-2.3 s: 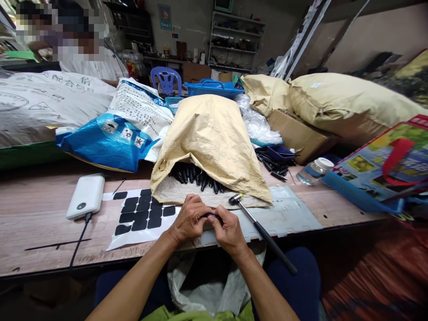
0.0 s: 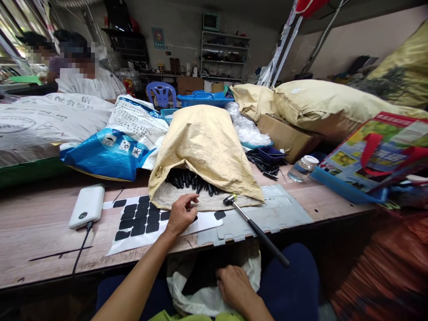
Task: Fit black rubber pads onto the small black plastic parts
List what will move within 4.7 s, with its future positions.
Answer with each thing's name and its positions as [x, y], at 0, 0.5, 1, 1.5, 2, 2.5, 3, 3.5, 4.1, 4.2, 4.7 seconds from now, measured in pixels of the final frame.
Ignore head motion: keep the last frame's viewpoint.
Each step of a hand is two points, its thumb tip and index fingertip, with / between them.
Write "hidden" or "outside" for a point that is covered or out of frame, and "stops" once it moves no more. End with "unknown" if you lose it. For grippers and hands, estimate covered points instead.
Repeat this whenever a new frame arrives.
small mallet with black handle: [255, 228] [255, 228] [255, 228] [254, 225] [247, 227] [231, 230] [229, 233] [240, 225] [256, 225] stops
left hand: [193, 207]/[198, 195] [178, 182]/[172, 186] [201, 207]/[200, 204] [206, 211]/[204, 207] [204, 212]/[203, 207] [205, 211]/[204, 207] [204, 211]/[205, 207] [204, 212]/[204, 208] [203, 207]/[205, 207] [204, 207]/[205, 208] [205, 209]/[205, 213]
right hand: [222, 280]/[221, 281] [225, 288]/[221, 286] [245, 232]/[240, 232] [248, 219]/[247, 215] [240, 220]/[238, 219] [226, 225]/[222, 212] [224, 226]/[218, 212] [236, 219]/[231, 209] [217, 212]/[215, 202] [208, 212]/[208, 204] [203, 209]/[209, 216]

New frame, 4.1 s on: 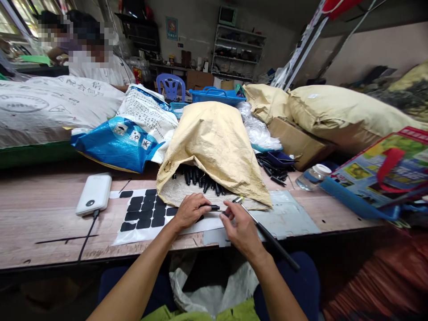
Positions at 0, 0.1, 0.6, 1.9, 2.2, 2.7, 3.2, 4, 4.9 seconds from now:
left hand: [210, 207]/[212, 207] [211, 207]/[212, 207] [212, 209]/[212, 213] [211, 206]/[206, 216] [210, 205]/[204, 215] [209, 205]/[203, 215] [209, 205]/[201, 216] stops
right hand: [225, 214]/[224, 203] [216, 213]/[216, 205] [211, 209]/[216, 217] [210, 214]/[214, 219] [206, 217]/[212, 216] [208, 214]/[211, 215] [207, 217]/[212, 219] [209, 216]/[211, 219] [206, 218]/[212, 221]

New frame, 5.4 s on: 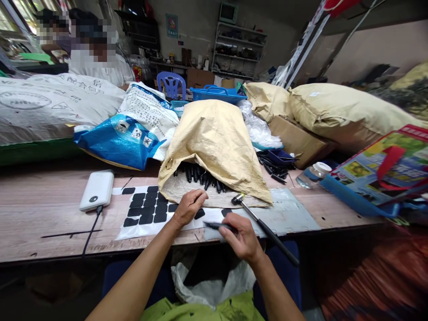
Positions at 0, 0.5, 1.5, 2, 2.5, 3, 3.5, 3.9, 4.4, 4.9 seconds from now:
small mallet with black handle: [264, 227] [264, 227] [264, 227] [264, 227] [264, 227] [264, 227] [264, 227] [264, 227] [264, 226] [253, 231]
left hand: [206, 194]/[208, 201] [199, 183]/[198, 183] [203, 191]/[205, 187] [219, 216]/[219, 211] [215, 214]/[220, 212] [210, 211]/[215, 209] [213, 211]/[216, 209] [211, 211]/[216, 211] [214, 212]/[214, 208] [216, 215]/[216, 209]
right hand: [220, 228]/[223, 234] [221, 271]/[219, 263] [217, 277]/[214, 279] [221, 216]/[220, 211] [221, 214]/[220, 214] [216, 209]/[216, 211] [218, 209]/[216, 207] [219, 211]/[216, 210] [247, 209]/[248, 204] [245, 221]/[243, 212]

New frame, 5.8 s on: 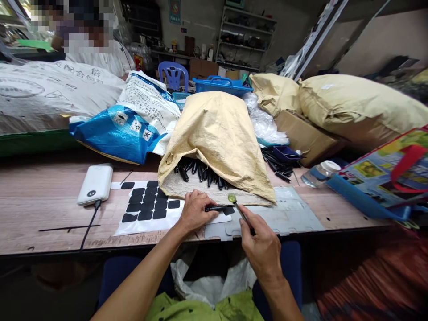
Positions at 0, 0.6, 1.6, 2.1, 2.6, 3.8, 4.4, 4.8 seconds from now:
small mallet with black handle: [253, 231] [262, 229] stops
left hand: [218, 213]/[218, 207] [217, 208]/[218, 212] [217, 210]/[218, 213] [217, 210]/[217, 214] [219, 213]/[220, 210] [199, 182]/[199, 177] [202, 179]/[197, 176] [210, 193]/[204, 190]
right hand: [246, 219]/[240, 206] [231, 213]/[227, 201] [220, 214]/[221, 210] [221, 213]/[222, 214] [222, 217]/[224, 206] [233, 257]/[228, 253] [222, 268]/[214, 264] [221, 219]/[219, 211]

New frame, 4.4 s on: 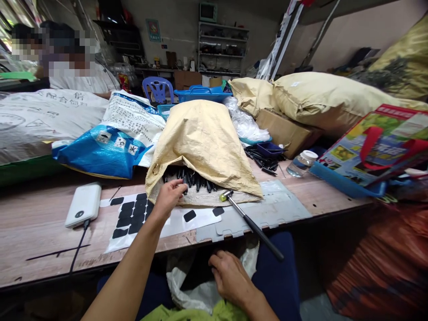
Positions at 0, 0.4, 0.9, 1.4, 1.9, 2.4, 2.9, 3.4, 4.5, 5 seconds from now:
small black plastic part: hidden [192, 197] [195, 202] [198, 213] [198, 218] [195, 214] [197, 214] [198, 213] [197, 216] [196, 217]
left hand: [188, 184]/[184, 182] [196, 196]/[192, 194] [198, 204]/[195, 199] [201, 217]/[202, 211] [202, 220]/[204, 216] [201, 218]/[202, 211] [200, 218]/[200, 213] [201, 217]/[201, 212] [203, 219]/[201, 215] [202, 219]/[200, 217]
right hand: [218, 269]/[210, 267] [208, 219]/[206, 213] [201, 207]/[200, 204] [202, 216]/[201, 209] [203, 216]/[203, 217] [201, 218]/[201, 208] [200, 216]/[200, 212] [200, 217]/[200, 210] [201, 214]/[200, 217] [201, 214]/[201, 218]

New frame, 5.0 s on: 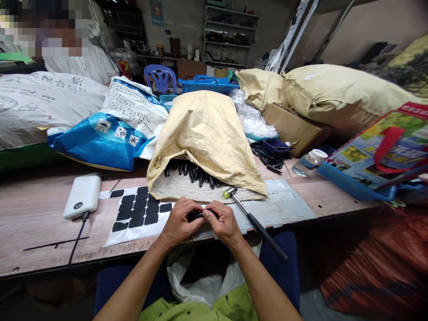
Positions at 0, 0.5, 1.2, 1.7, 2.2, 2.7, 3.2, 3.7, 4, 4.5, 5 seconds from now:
small mallet with black handle: [255, 222] [255, 222] [255, 221] [243, 223] [235, 224] [239, 217] [248, 210] stops
small black plastic part: [199, 214] [200, 212] [198, 198] stops
left hand: [205, 216]/[203, 213] [205, 214]/[204, 209] [201, 202]/[201, 197] [202, 203]/[201, 199] [202, 204]/[201, 200] [202, 204]/[200, 199] [199, 195]/[199, 201] stops
right hand: [204, 211]/[204, 215] [205, 209]/[203, 212] [245, 211]/[247, 209] [234, 214]/[235, 209] [224, 214]/[217, 199] [230, 207]/[225, 197] [236, 204]/[233, 199] stops

